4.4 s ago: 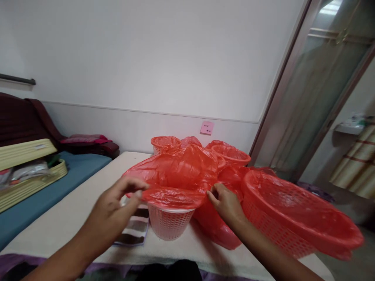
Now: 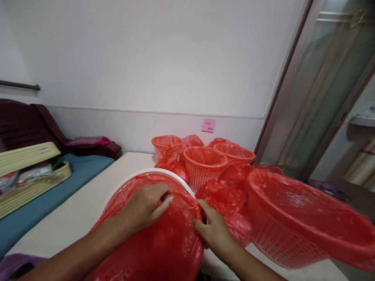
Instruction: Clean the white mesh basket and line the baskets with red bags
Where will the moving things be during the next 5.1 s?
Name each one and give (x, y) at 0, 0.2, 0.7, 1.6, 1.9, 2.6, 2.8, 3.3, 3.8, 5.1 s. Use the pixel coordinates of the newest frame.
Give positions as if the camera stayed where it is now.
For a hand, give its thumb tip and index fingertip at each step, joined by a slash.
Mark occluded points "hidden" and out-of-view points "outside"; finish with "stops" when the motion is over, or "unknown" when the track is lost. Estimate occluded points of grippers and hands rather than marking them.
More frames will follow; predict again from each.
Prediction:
white mesh basket: (151, 222) (152, 223) (151, 226) (150, 225) (150, 226) (153, 223) (153, 224) (153, 225) (150, 228) (150, 232)
left hand: (169, 197)/(167, 199) (173, 194)/(170, 189) (173, 203)/(170, 196) (188, 189)/(184, 189) (182, 182)/(184, 183) (183, 177)/(183, 178) (185, 178)/(185, 179) (187, 180)/(187, 180) (163, 163)/(159, 171) (156, 172)/(150, 179)
right hand: (195, 220)/(188, 209) (196, 221)/(188, 209) (196, 222)/(188, 210) (195, 223)/(189, 210) (194, 224)/(187, 209) (198, 214)/(198, 190) (200, 211)/(198, 187) (190, 201)/(189, 186) (196, 199)/(189, 185) (193, 200)/(187, 186)

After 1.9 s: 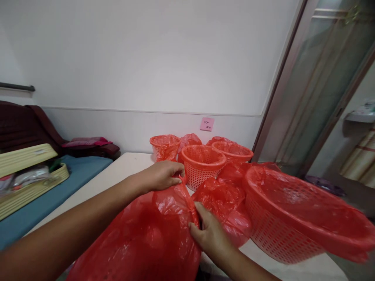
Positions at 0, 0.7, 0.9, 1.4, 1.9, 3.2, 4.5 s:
red plastic bag: (148, 234) (152, 231) (154, 232) (153, 233) (152, 231) (149, 231) (153, 227)
left hand: (179, 182)/(181, 182) (180, 176)/(180, 177) (183, 177)/(182, 178) (185, 179)/(185, 179) (160, 163)/(156, 171) (153, 172)/(147, 179) (133, 179)/(127, 186)
right hand: (192, 223)/(185, 208) (195, 213)/(195, 189) (197, 210)/(195, 186) (187, 200)/(186, 185) (193, 198)/(187, 184) (190, 199)/(184, 185) (193, 193)/(188, 184)

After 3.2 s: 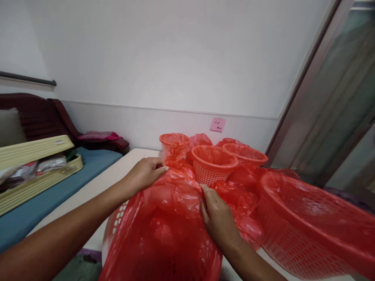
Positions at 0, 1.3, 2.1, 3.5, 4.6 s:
white mesh basket: (161, 228) (166, 223) (168, 222) (172, 219) (164, 220)
left hand: (168, 169)/(162, 175) (149, 174)/(143, 180) (138, 176)/(139, 182) (145, 199)/(138, 202) (147, 174)/(142, 178)

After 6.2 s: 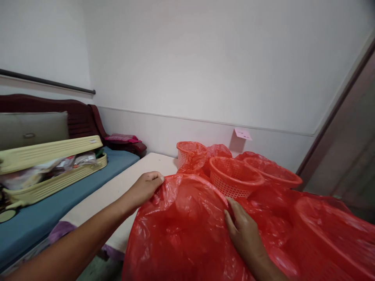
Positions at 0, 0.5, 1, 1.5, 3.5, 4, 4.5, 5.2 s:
white mesh basket: (183, 230) (184, 231) (185, 231) (185, 230) (190, 219) (193, 216) (194, 216) (186, 209)
red plastic bag: (183, 230) (183, 232) (184, 233) (185, 232) (190, 219) (193, 216) (194, 214) (192, 197)
left hand: (167, 178)/(164, 185) (167, 196)/(164, 194) (166, 205)/(165, 194) (169, 191)/(162, 199) (155, 185)/(157, 191) unknown
right hand: (227, 209)/(223, 198) (228, 210)/(224, 198) (227, 210)/(223, 197) (227, 210)/(222, 198) (227, 205)/(226, 197) (226, 204)/(227, 197) (224, 202)/(226, 197) (220, 191)/(218, 191)

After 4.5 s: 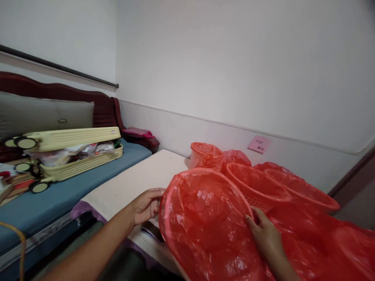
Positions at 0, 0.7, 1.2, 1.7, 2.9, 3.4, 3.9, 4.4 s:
white mesh basket: (209, 221) (201, 212) (203, 211) (204, 213) (215, 222) stops
red plastic bag: (209, 219) (209, 201) (210, 199) (211, 200) (219, 208) stops
right hand: (247, 214)/(247, 208) (240, 200)/(237, 200) (240, 200)/(238, 202) (245, 205)/(244, 210) (250, 251)/(243, 258) (246, 254)/(239, 258) (260, 278)/(249, 278) (250, 252)/(250, 257)

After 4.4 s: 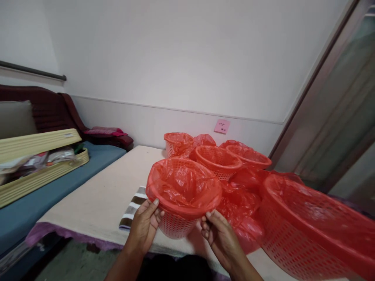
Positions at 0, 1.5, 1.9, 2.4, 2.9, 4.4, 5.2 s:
white mesh basket: (182, 199) (172, 208) (169, 209) (166, 210) (169, 208) (173, 198) (173, 198)
red plastic bag: (184, 187) (171, 208) (168, 210) (164, 211) (168, 209) (172, 197) (172, 198)
left hand: (160, 201)/(158, 198) (130, 223)/(130, 206) (127, 225)/(130, 209) (124, 229)/(126, 212) (127, 226)/(130, 211) (133, 216)/(137, 201) (132, 218)/(136, 202)
right hand: (206, 212)/(208, 216) (222, 206)/(218, 216) (223, 209)/(218, 218) (215, 213)/(212, 219) (222, 226)/(212, 218) (212, 216)/(208, 215) (218, 201)/(214, 207)

